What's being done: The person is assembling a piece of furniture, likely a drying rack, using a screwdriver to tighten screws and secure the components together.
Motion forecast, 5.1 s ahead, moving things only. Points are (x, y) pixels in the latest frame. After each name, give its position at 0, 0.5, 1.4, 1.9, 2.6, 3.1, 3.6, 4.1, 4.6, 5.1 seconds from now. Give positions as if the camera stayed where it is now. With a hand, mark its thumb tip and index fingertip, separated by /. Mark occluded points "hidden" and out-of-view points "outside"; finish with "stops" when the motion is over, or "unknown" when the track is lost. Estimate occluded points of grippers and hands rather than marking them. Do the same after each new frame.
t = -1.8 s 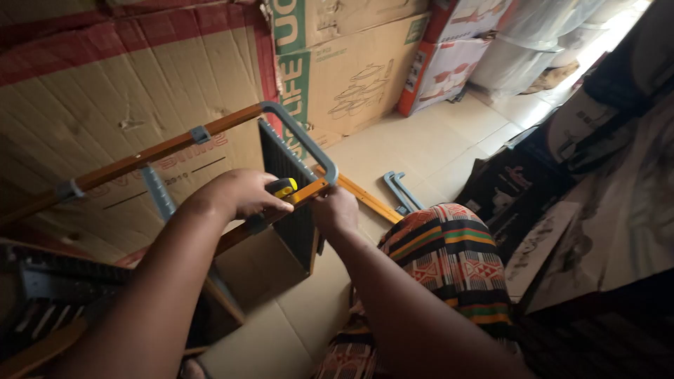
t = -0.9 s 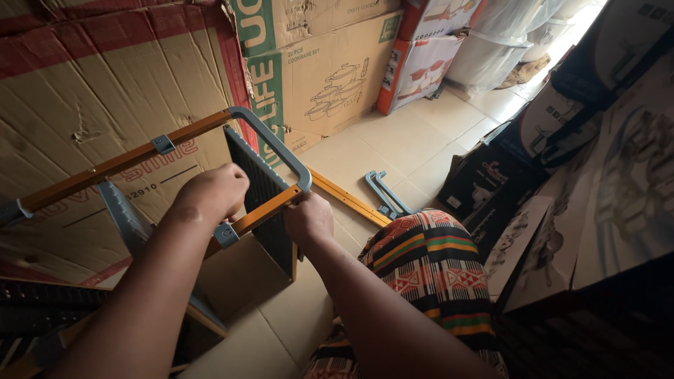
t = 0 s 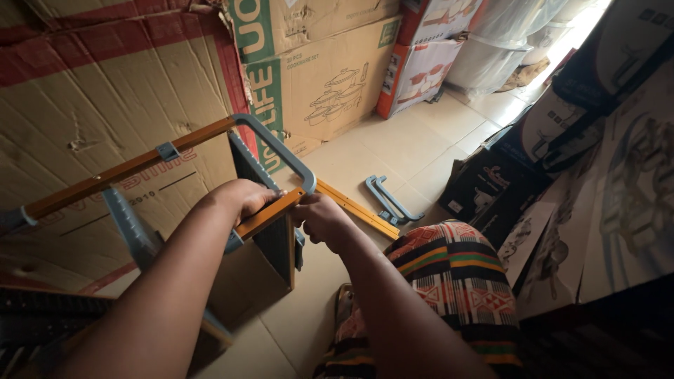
orange rack frame with grey handle: (145, 234) (147, 237) (152, 226) (162, 225) (172, 228) (169, 232) (173, 229) stops
dark grey ribbed shelf panel: (265, 208) (265, 208) (265, 208) (277, 199) (289, 192) stops
left hand: (285, 192)/(274, 210) (287, 192)/(282, 210) (291, 182)/(291, 195) (296, 183)/(290, 192) (305, 182)/(300, 198) (302, 178)/(303, 189) (306, 177)/(307, 188) stops
right hand: (290, 210)/(289, 212) (294, 209)/(291, 212) (306, 204)/(297, 202) (303, 189)/(300, 198) (309, 196)/(315, 206) (368, 189)/(360, 177) (349, 187)/(342, 183) (329, 200)/(329, 198) (325, 196)/(321, 200) (327, 197)/(329, 201)

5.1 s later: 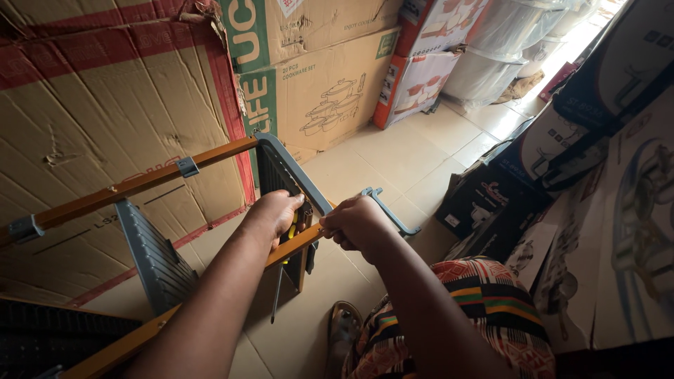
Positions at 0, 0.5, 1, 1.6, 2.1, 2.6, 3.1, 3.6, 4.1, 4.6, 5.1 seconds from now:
orange rack frame with grey handle: (159, 253) (160, 253) (162, 255) (159, 251) (153, 252) (148, 249) (142, 247) (142, 242) (144, 246) stops
yellow and black screwdriver: (284, 259) (285, 258) (287, 262) (287, 255) (275, 261) (272, 246) (268, 232) (268, 233) (268, 233) (270, 246) (266, 251)
dark grey ribbed shelf panel: (285, 214) (286, 214) (287, 216) (285, 211) (282, 210) (270, 222) stops
left hand: (302, 194)/(304, 207) (305, 192)/(307, 204) (302, 197)/(299, 211) (304, 190)/(297, 197) (308, 206)/(302, 208) (310, 206)/(305, 223) (300, 199)/(306, 214) (301, 194)/(305, 214) (295, 200)/(297, 215) (294, 200)/(294, 212) (296, 206)/(304, 219)
right hand: (324, 220)/(325, 224) (313, 221)/(319, 226) (317, 224)/(324, 229) (313, 217)/(323, 233) (316, 211)/(311, 231) (311, 203)/(310, 223) (303, 197)/(308, 221) (303, 198)/(307, 223) (304, 198)/(314, 219) (306, 198)/(315, 215) (302, 207)/(311, 210)

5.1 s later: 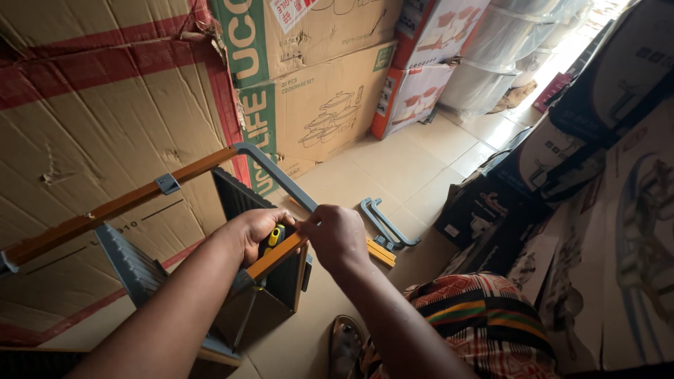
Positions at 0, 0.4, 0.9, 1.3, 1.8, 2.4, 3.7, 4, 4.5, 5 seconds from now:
right hand: (299, 224)/(308, 227) (311, 229)/(310, 221) (313, 228)/(312, 227) (306, 231)/(311, 228) (305, 228)/(305, 238) (301, 223)/(306, 235) (306, 223)/(303, 234) (306, 224)/(304, 237) (305, 221)/(306, 235) (308, 227)/(311, 221)

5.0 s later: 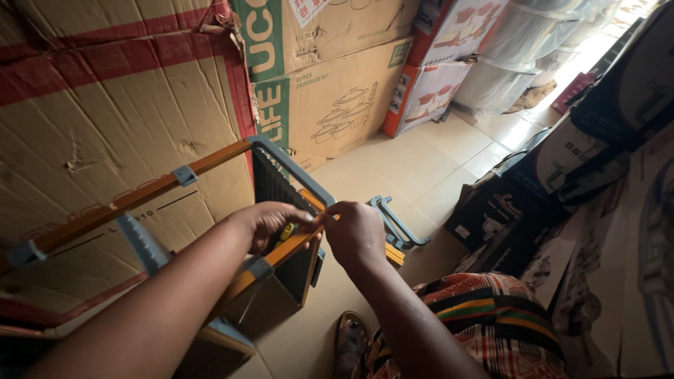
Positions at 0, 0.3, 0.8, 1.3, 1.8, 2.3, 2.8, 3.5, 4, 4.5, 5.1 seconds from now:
right hand: (325, 218)/(328, 212) (323, 219)/(325, 215) (320, 217)/(323, 216) (324, 215)/(327, 218) (323, 218)/(322, 213) (319, 216)/(333, 220) (324, 217)/(328, 208) (318, 218)/(330, 210) (328, 211)/(327, 215) (320, 213)/(339, 221) (321, 215)/(330, 216)

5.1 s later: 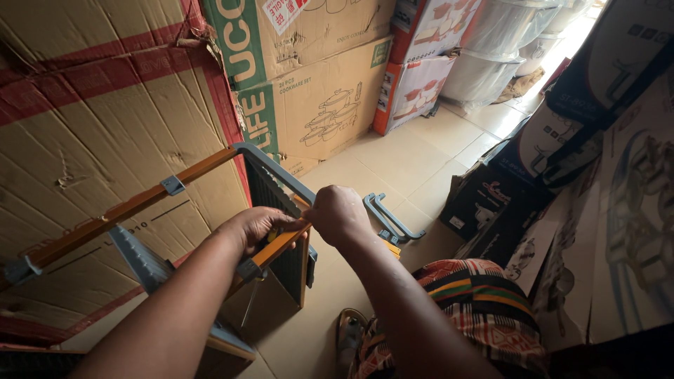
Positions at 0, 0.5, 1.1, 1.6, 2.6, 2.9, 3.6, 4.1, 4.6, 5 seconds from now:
orange rack frame with grey handle: (152, 270) (155, 271) (160, 265) (155, 266) (164, 257) (158, 262) (155, 260) (153, 257) (146, 255) (141, 247)
yellow and black screwdriver: (262, 265) (266, 266) (275, 258) (272, 254) (275, 251) (271, 262) (278, 239) (283, 224) (276, 219) (269, 217)
left hand: (304, 223)/(303, 234) (303, 223)/(304, 233) (305, 211)/(315, 220) (305, 206)/(311, 220) (305, 207)/(310, 222) (308, 210)/(311, 220) (318, 212)/(315, 222) (308, 203)/(315, 216) (303, 194)/(306, 211) (297, 190)/(298, 206)
right hand: (305, 216)/(315, 217) (313, 199)/(336, 214) (317, 202)/(320, 218) (313, 207)/(317, 217) (315, 206)/(330, 227) (312, 209)/(322, 222) (313, 205)/(314, 215) (310, 204)/(311, 215) (306, 201)/(309, 216) (315, 200)/(312, 207)

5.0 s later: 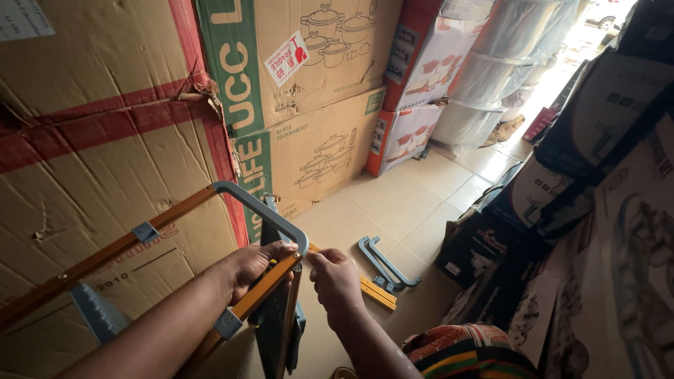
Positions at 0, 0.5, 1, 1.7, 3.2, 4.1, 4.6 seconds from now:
orange rack frame with grey handle: (124, 314) (117, 315) (68, 321) (52, 337) (59, 334) (122, 319) (127, 317)
yellow and black screwdriver: (264, 274) (252, 285) (205, 304) (200, 313) (209, 314) hidden hidden
dark grey ribbed shelf panel: (279, 292) (273, 294) (251, 299) (237, 296) (245, 295) (258, 276) (268, 282)
left hand: (294, 245)/(295, 261) (290, 253)/(289, 269) (257, 236)/(250, 254) (247, 251)/(247, 270) (246, 251)/(251, 254) (283, 262)/(287, 271) (289, 267)/(280, 264)
right hand: (313, 257)/(308, 262) (275, 284)/(284, 280) (268, 266)/(276, 270) (249, 267)/(255, 267) (242, 276)/(264, 283) (276, 287)/(285, 284) (277, 286)/(286, 290)

